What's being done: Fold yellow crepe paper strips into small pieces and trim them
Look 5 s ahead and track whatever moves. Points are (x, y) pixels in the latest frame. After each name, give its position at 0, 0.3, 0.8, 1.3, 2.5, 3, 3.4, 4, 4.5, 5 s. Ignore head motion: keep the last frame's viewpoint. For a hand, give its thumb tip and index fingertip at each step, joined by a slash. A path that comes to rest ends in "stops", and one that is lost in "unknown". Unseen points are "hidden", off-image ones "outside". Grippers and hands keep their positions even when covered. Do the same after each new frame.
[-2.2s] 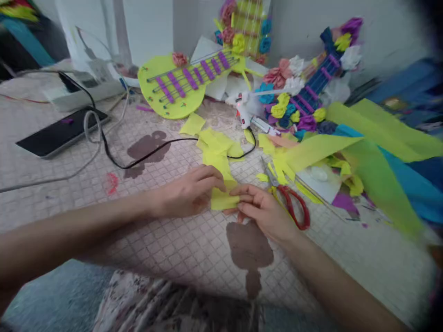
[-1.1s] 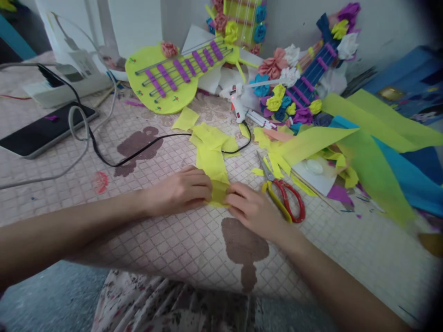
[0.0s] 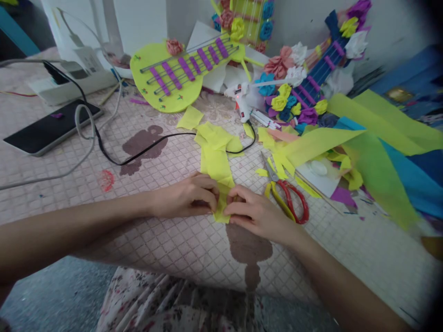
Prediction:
left hand: (214, 211)/(214, 216) (218, 208)/(217, 211) (218, 207)/(217, 211) (215, 204)/(216, 208) (215, 204)/(216, 207) (216, 208)/(218, 207) (214, 219)/(221, 204) (215, 205)/(215, 210) stops
right hand: (229, 218)/(224, 219) (228, 213)/(228, 215) (231, 212)/(229, 215) (229, 210)/(228, 213) (228, 210)/(226, 210) (226, 212)/(226, 212) (224, 219)/(225, 207) (230, 217)/(228, 219) stops

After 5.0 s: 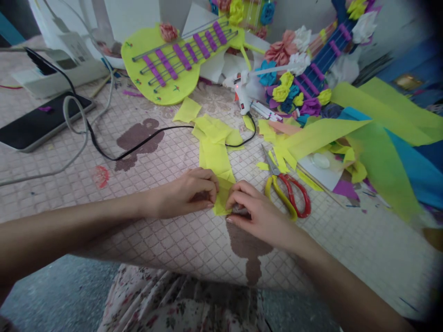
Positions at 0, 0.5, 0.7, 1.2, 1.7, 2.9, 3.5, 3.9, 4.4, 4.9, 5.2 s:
left hand: (213, 203)/(213, 207) (215, 200)/(214, 206) (213, 201)/(213, 205) (214, 200)/(213, 203) (213, 200)/(214, 203) (215, 200)/(217, 203) (214, 209)/(215, 203) (213, 215)/(213, 204) (212, 193)/(216, 197) (216, 206)/(218, 195) (219, 211)/(218, 191)
right hand: (231, 216)/(228, 213) (229, 209)/(226, 211) (230, 212)/(228, 210) (230, 208)/(229, 209) (230, 206)/(230, 208) (227, 206)/(224, 208) (224, 212)/(224, 207) (222, 215)/(223, 204) (221, 208)/(221, 199) (235, 202)/(229, 198) (240, 189)/(240, 187)

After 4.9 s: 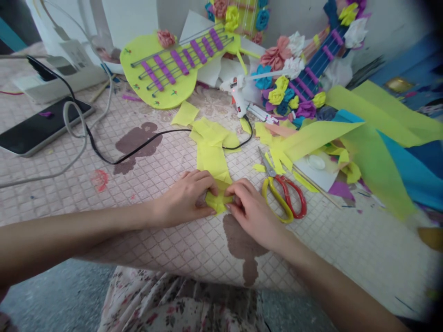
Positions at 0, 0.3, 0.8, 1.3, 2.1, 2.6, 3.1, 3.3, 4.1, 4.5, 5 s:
small yellow crepe paper piece: (219, 197) (221, 196) (225, 197) (224, 180) (218, 191) stops
right hand: (232, 204)/(226, 200) (237, 190)/(237, 189) (235, 183)/(233, 177) (241, 177)/(248, 179) (235, 186)/(239, 183) (238, 191)/(238, 190) (228, 207)/(229, 195) (228, 205)/(229, 196) (232, 200)/(231, 202) stops

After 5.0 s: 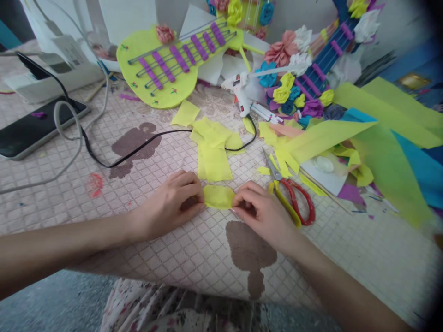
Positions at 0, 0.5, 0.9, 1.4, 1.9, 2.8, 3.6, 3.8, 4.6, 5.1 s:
small yellow crepe paper piece: (218, 197) (218, 196) (218, 197) (218, 197) (218, 197) (219, 195) (219, 197) (221, 197) (224, 189) (219, 186)
left hand: (203, 201)/(201, 205) (202, 200)/(200, 204) (203, 199)/(200, 204) (201, 199)/(199, 204) (200, 198)/(196, 204) (213, 202)/(205, 201) (211, 188)/(211, 182) (211, 193)/(211, 188) (219, 180)/(217, 167) (212, 182)/(207, 170)
right hand: (236, 208)/(237, 210) (237, 206)/(237, 210) (237, 206)/(238, 210) (237, 206)/(238, 210) (237, 206)/(237, 210) (227, 203)/(231, 205) (242, 196)/(241, 194) (243, 193)/(243, 191) (236, 197)/(235, 188) (238, 196)/(242, 186)

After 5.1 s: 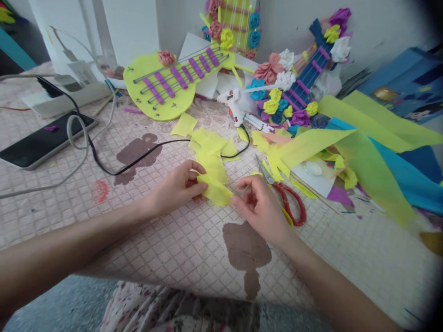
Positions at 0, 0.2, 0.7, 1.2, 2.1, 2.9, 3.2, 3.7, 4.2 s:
small yellow crepe paper piece: (215, 190) (214, 185) (214, 187) (215, 204) stops
left hand: (209, 187)/(205, 176) (208, 183)/(202, 175) (209, 185)/(202, 179) (201, 212)/(202, 211) (199, 208)/(204, 211) (199, 204)/(200, 206) stops
right hand: (233, 199)/(237, 190) (227, 206)/(233, 197) (233, 198)/(228, 200) (231, 208)/(229, 212) stops

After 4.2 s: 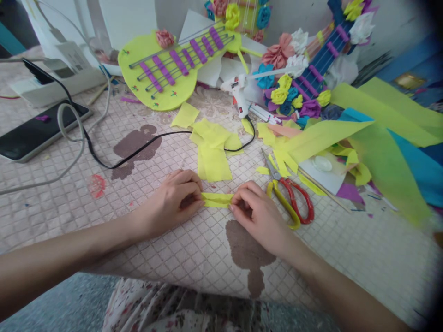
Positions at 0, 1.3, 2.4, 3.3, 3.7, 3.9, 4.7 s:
left hand: (200, 198)/(199, 203) (201, 201)/(199, 204) (200, 199)/(198, 204) (200, 200)/(209, 197) (211, 202)/(205, 200) (205, 200)/(204, 200) (205, 200)/(208, 201)
right hand: (237, 206)/(235, 210) (237, 206)/(236, 210) (237, 206)/(237, 210) (240, 205)/(234, 205) (228, 203)/(231, 205) (234, 202)/(233, 203) (232, 202)/(228, 204)

